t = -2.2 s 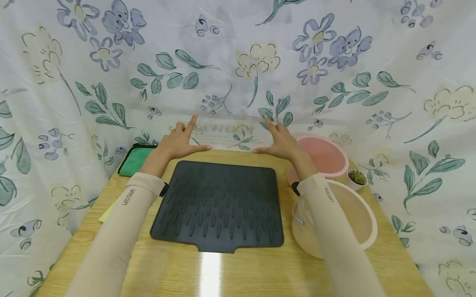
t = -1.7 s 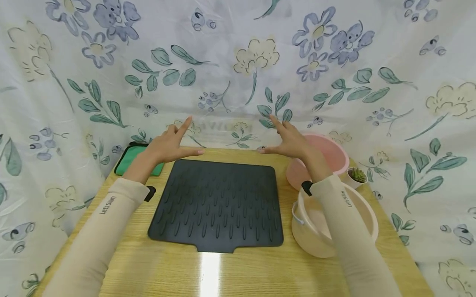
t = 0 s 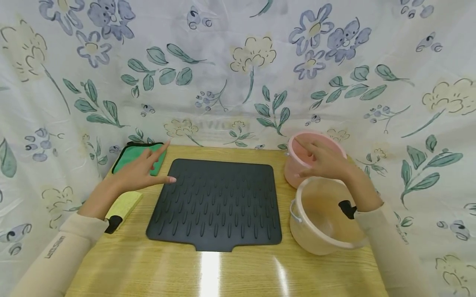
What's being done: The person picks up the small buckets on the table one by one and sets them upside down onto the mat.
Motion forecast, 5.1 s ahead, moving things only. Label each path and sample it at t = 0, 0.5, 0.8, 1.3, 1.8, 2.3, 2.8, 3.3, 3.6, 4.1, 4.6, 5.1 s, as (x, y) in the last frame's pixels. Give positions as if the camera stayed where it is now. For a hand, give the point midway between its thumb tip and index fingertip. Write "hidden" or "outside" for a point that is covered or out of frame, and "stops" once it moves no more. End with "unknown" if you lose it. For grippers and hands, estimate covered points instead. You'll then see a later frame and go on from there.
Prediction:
left hand: (166, 160) (163, 173) (159, 178) (154, 189) (153, 202) (153, 215) (154, 220) stops
right hand: (292, 157) (303, 163) (309, 169) (326, 178) (337, 190) (349, 197) (360, 201) (361, 205) (361, 207) stops

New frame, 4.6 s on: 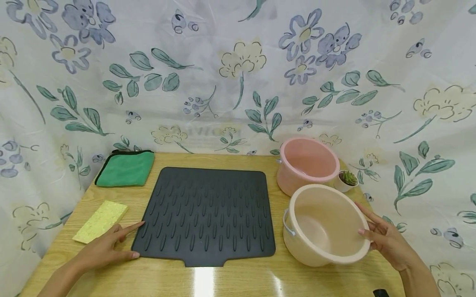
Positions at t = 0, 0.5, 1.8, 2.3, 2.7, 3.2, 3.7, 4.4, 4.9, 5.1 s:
beige plastic bucket: (326, 225) (324, 226) (297, 215) (285, 213) (278, 212) (267, 210) (255, 209) (242, 208) (235, 206) (233, 207)
right hand: (353, 215) (354, 219) (329, 218) (318, 215) (310, 214) (299, 212) (286, 210) (273, 209) (267, 209) (265, 209)

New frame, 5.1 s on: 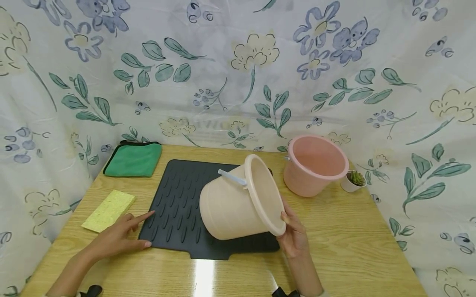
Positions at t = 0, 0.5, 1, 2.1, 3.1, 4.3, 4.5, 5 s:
beige plastic bucket: (242, 201) (239, 200) (237, 199) (231, 200) (223, 201) (216, 197) (209, 195) (193, 192)
left hand: (148, 226) (166, 216) (174, 208) (186, 197) (181, 201) (178, 205) (176, 206) (164, 205)
right hand: (274, 204) (272, 203) (270, 203) (265, 204) (255, 209) (253, 211) (258, 210) (272, 205)

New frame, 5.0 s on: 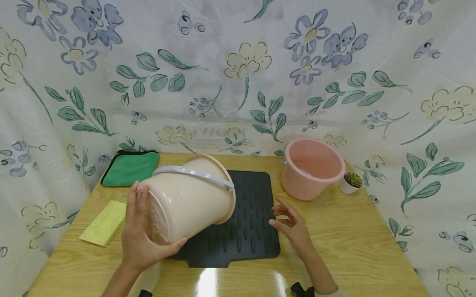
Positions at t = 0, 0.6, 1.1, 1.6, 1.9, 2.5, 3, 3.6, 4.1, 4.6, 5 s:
beige plastic bucket: (188, 199) (175, 198) (167, 198) (159, 202) (158, 204) (162, 206) (171, 203) (176, 201) stops
left hand: (160, 213) (153, 209) (150, 209) (145, 213) (146, 216) (157, 213) (168, 201) (177, 191) (180, 184) (183, 182) (183, 181)
right hand: (270, 209) (279, 206) (283, 203) (286, 201) (287, 200) (289, 199) (289, 200) (289, 202) (289, 201) (293, 197) (296, 196)

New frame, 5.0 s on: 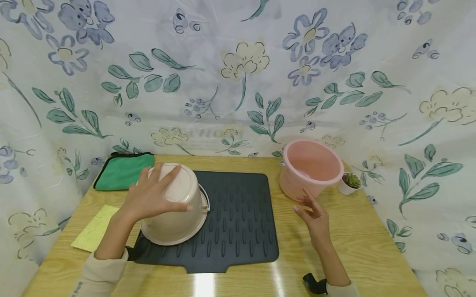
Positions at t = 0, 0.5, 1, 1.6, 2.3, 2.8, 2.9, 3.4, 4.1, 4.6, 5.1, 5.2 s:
left hand: (179, 185) (171, 180) (155, 191) (176, 219) (193, 242) (195, 252) (195, 253) (196, 256) stops
right hand: (295, 198) (298, 197) (300, 196) (304, 193) (311, 190) (315, 185) (316, 184) (330, 180) (334, 174) (329, 171) stops

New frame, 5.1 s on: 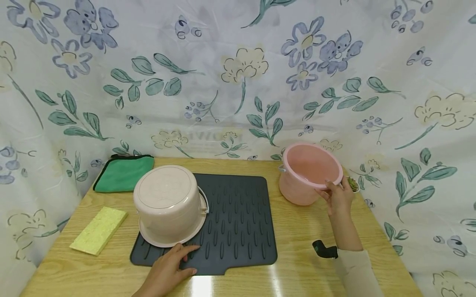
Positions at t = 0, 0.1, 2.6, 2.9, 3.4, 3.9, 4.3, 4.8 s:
pink plastic bucket: (310, 174) (311, 174) (305, 184) (302, 185) (297, 188) (294, 192) (291, 195) (287, 198)
left hand: (194, 260) (194, 260) (195, 260) (195, 260) (195, 260) (195, 259) (199, 256) (206, 243)
right hand: (328, 174) (328, 174) (333, 198) (332, 201) (329, 204) (326, 209) (323, 213) (318, 215)

